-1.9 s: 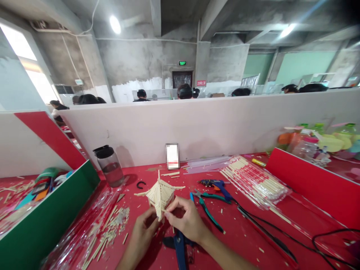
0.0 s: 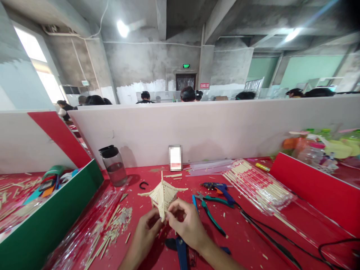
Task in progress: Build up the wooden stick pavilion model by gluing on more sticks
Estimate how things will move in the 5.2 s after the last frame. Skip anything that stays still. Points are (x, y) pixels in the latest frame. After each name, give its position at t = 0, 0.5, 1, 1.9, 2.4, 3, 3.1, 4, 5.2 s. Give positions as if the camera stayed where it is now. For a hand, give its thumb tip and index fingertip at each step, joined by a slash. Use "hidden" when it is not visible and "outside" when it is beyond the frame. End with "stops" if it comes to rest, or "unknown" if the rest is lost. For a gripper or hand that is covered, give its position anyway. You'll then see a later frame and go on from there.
wooden stick pavilion model: (163, 196) (162, 195) (159, 190) stops
short wooden stick piece: (166, 211) (166, 211) (165, 221) (170, 235) (174, 214) (164, 205) (164, 204) (163, 203) (161, 205)
left hand: (168, 218)/(169, 217) (167, 215)/(167, 218) (155, 216)/(153, 228) (170, 235)/(171, 251) (166, 226)/(162, 240) (151, 200)/(160, 196) (152, 200)/(161, 197) (151, 210)/(164, 206) (169, 213)/(169, 222)
right hand: (167, 216)/(168, 216) (168, 215)/(169, 217) (170, 223)/(169, 226) (175, 240)/(173, 239) (177, 216)/(176, 219) (166, 207)/(164, 209) stops

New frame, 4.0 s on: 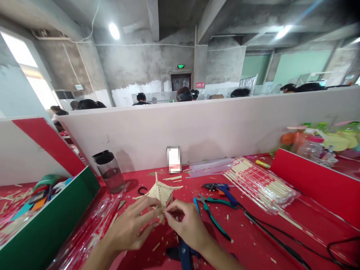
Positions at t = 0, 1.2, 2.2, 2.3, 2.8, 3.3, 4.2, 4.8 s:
light blue marker pen: (196, 206) (196, 206) (196, 206) (196, 206) (196, 206) (196, 206) (186, 203) (185, 186)
left hand: (151, 219)/(164, 214) (170, 221)/(170, 230) (163, 217)/(163, 216) (162, 217)/(163, 216) (162, 218)/(163, 215) (161, 216)/(161, 214) (159, 217)/(160, 217) (160, 217)/(160, 217)
right hand: (167, 215)/(164, 217) (165, 216)/(162, 218) (164, 216)/(163, 217) (164, 216)/(163, 218) (165, 215)/(163, 217) (202, 202)/(200, 207) (190, 206)/(189, 210) (187, 188)/(186, 197)

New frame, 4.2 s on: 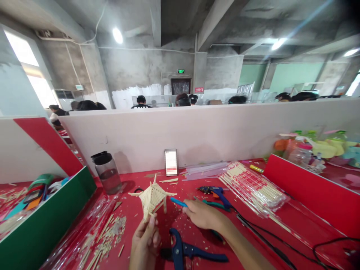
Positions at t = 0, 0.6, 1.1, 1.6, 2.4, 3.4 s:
light blue marker pen: (180, 203) (180, 186) (191, 177) (177, 206) (161, 219) (160, 220)
right hand: (184, 208)/(184, 212) (182, 190)/(181, 199) (191, 180)/(188, 185) (169, 205)/(166, 205) (159, 219)/(157, 220) (158, 219)/(156, 220)

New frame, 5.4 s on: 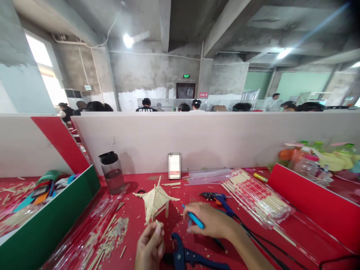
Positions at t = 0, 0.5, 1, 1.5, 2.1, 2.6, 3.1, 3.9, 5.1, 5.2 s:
short wooden stick piece: (158, 224) (163, 229) (169, 235) (162, 230) (163, 232) stops
light blue marker pen: (195, 219) (195, 237) (194, 240) (194, 229) (190, 233) (190, 231) (189, 232) (190, 231) (194, 210) (193, 214)
translucent pen cap: (190, 224) (177, 241) (175, 245) (170, 237) (171, 239) (173, 239) (172, 238) (173, 237) hidden hidden
right hand: (192, 233)/(185, 221) (180, 243)/(184, 238) (179, 243)/(181, 237) (190, 224)/(182, 228) (187, 230)/(179, 230) (189, 228)/(182, 228) (184, 235)/(183, 231) (182, 236)/(181, 231) (194, 217)/(188, 216) (191, 221)/(187, 214)

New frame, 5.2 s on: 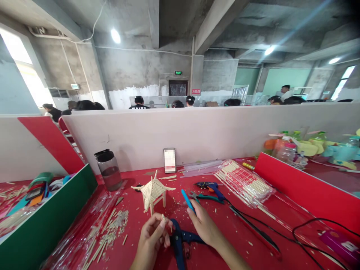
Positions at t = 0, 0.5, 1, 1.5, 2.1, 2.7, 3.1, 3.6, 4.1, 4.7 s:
short wooden stick piece: (163, 217) (167, 220) (169, 221) (172, 222) (173, 221) (173, 227) (172, 227) (172, 227) (167, 218) (167, 218)
light blue marker pen: (188, 201) (179, 212) stops
left hand: (165, 218)/(165, 224) (168, 221)/(169, 227) (172, 223)/(173, 233) (176, 227)/(176, 235) (170, 224)/(174, 222) (169, 228)/(172, 233) (169, 229)/(173, 231) (168, 230)/(172, 231) (162, 222)/(166, 223) (163, 223)/(166, 223)
right hand: (186, 206)/(183, 202) (184, 215)/(180, 211) (174, 223)/(172, 227) (173, 226)/(174, 229) (177, 223)/(176, 225) (177, 224)/(175, 226) (177, 222)/(175, 226) (176, 222)/(174, 224) outside/(180, 229) (184, 263)/(181, 230)

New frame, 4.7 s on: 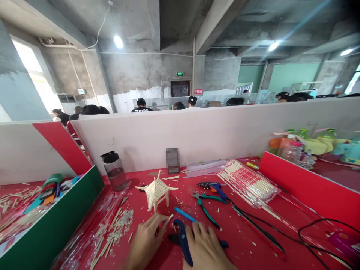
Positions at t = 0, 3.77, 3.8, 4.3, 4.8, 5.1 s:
dark blue cutter tool: (182, 236) (184, 221) (184, 221) (180, 221) (187, 227) (186, 233)
left hand: (166, 221)/(169, 222) (165, 215)/(172, 215) (166, 215)/(171, 215) (163, 219)/(169, 218) (170, 228)/(175, 211) (173, 231)/(177, 220)
right hand: (187, 261)/(184, 229) (190, 226)/(184, 222) (190, 226)/(184, 221) (185, 226)/(180, 222) (196, 231)/(189, 227) (198, 237)/(190, 235)

